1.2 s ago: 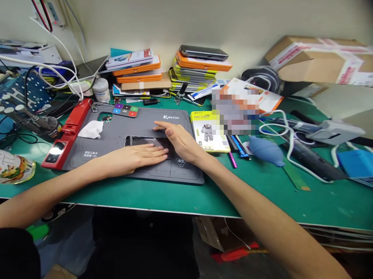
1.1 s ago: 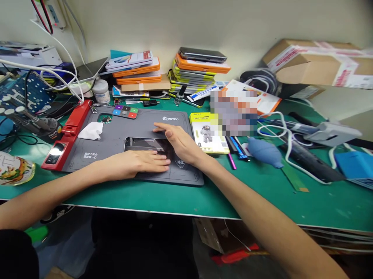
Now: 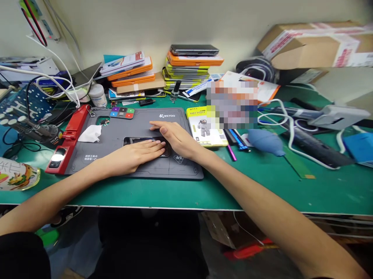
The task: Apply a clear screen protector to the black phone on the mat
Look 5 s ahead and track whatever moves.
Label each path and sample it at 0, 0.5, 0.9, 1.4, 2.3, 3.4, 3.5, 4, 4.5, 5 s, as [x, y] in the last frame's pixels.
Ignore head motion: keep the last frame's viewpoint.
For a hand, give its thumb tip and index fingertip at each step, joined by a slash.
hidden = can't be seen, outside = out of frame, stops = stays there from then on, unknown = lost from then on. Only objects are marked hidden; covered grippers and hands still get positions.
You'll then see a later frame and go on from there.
left hand: [138, 159]/[168, 153] [139, 136]/[138, 135] [142, 138]/[138, 139] [141, 138]/[137, 139] [143, 142]/[137, 139] [142, 141]/[138, 140] [142, 141]/[138, 140] [142, 140]/[137, 139] [141, 140]/[138, 139] [146, 146]/[138, 139]
right hand: [160, 128]/[146, 125] [154, 143]/[151, 137] [153, 133]/[153, 138] [155, 135]/[153, 138] [162, 136]/[154, 138] [147, 154]/[149, 138] [144, 154]/[147, 139] [155, 155]/[145, 139] [168, 157]/[153, 138] [149, 148]/[143, 139]

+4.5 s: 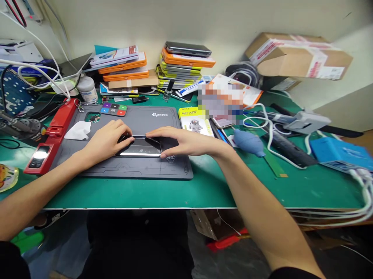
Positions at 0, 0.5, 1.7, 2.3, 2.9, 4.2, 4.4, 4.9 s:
white cleaning wipe: [79, 131] [79, 131] [137, 143] [139, 150] [156, 162] stops
left hand: [133, 139]/[129, 137] [137, 145]/[130, 138] [134, 134]/[136, 135] [127, 130]/[131, 133] [129, 138]/[132, 139] stops
right hand: [160, 157]/[145, 137] [141, 148]/[135, 138] [143, 142]/[138, 133] [142, 155]/[131, 144] [165, 170]/[151, 153] stops

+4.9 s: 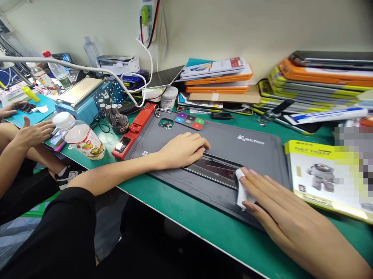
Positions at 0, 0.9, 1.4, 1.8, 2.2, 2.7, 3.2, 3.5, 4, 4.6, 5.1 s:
white cleaning wipe: [241, 189] [242, 190] [242, 190] [242, 183] [242, 173] [212, 171] [202, 173] [192, 161] [190, 153] [233, 175] [199, 167]
left hand: [203, 148]/[206, 151] [203, 149]/[207, 152] [204, 148]/[206, 151] [198, 140]/[208, 144] [201, 135]/[208, 139] [203, 132]/[209, 139] [202, 129]/[208, 137] [197, 119]/[206, 127] [187, 114]/[197, 122] [191, 117]/[203, 126] [189, 115]/[198, 123]
right hand: [246, 205]/[242, 176] [246, 203]/[241, 176] [247, 201]/[243, 174] [236, 201]/[246, 171] [235, 188]/[234, 159] [202, 184]/[208, 158] [190, 185]/[197, 158] [185, 170]/[189, 146] [186, 158]/[184, 141] [226, 188]/[220, 162] [189, 182]/[193, 157]

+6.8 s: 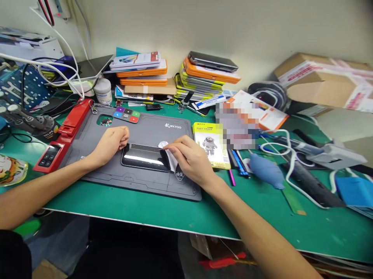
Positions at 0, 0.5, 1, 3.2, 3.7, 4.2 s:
white cleaning wipe: [170, 155] [169, 154] [162, 159] [168, 144] stops
right hand: [170, 148]/[163, 150] [172, 155]/[163, 154] [167, 167]/[156, 167] unknown

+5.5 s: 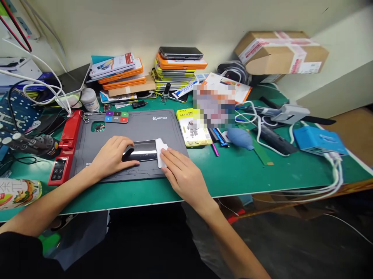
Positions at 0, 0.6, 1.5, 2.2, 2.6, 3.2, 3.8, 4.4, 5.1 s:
white cleaning wipe: [161, 153] [163, 154] [160, 150] [161, 154] [165, 155] [162, 130] stops
left hand: [140, 164]/[133, 148] [139, 164]/[132, 148] [139, 166]/[134, 152] [138, 162]/[133, 145] [130, 163]/[132, 149] [125, 149]/[129, 147] [127, 151]/[130, 152] [130, 154]/[132, 152] [134, 160]/[139, 153]
right hand: [163, 168]/[156, 156] [162, 167]/[156, 151] [159, 166]/[156, 151] [164, 165]/[158, 155] [169, 162]/[163, 158] [161, 144]/[149, 144] [165, 157]/[156, 149] stops

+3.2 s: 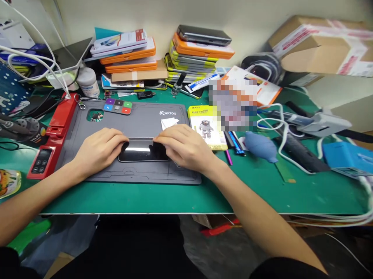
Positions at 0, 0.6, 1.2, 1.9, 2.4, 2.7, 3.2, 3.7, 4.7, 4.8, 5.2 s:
left hand: [122, 144]/[127, 142] [124, 146]/[127, 147] [127, 150]/[130, 148] [131, 158]/[138, 150] [133, 163]/[138, 151] [132, 164]/[139, 151] [133, 163]/[137, 151] [135, 165]/[133, 151] [134, 164]/[135, 141] stops
right hand: [166, 143]/[151, 140] [168, 159]/[159, 147] [167, 157]/[161, 148] [167, 159]/[161, 147] [166, 159]/[160, 148] [167, 158]/[160, 148] [168, 158]/[160, 148] [170, 159]/[160, 149] [161, 163]/[156, 129] [160, 161]/[153, 130] [160, 160]/[152, 131]

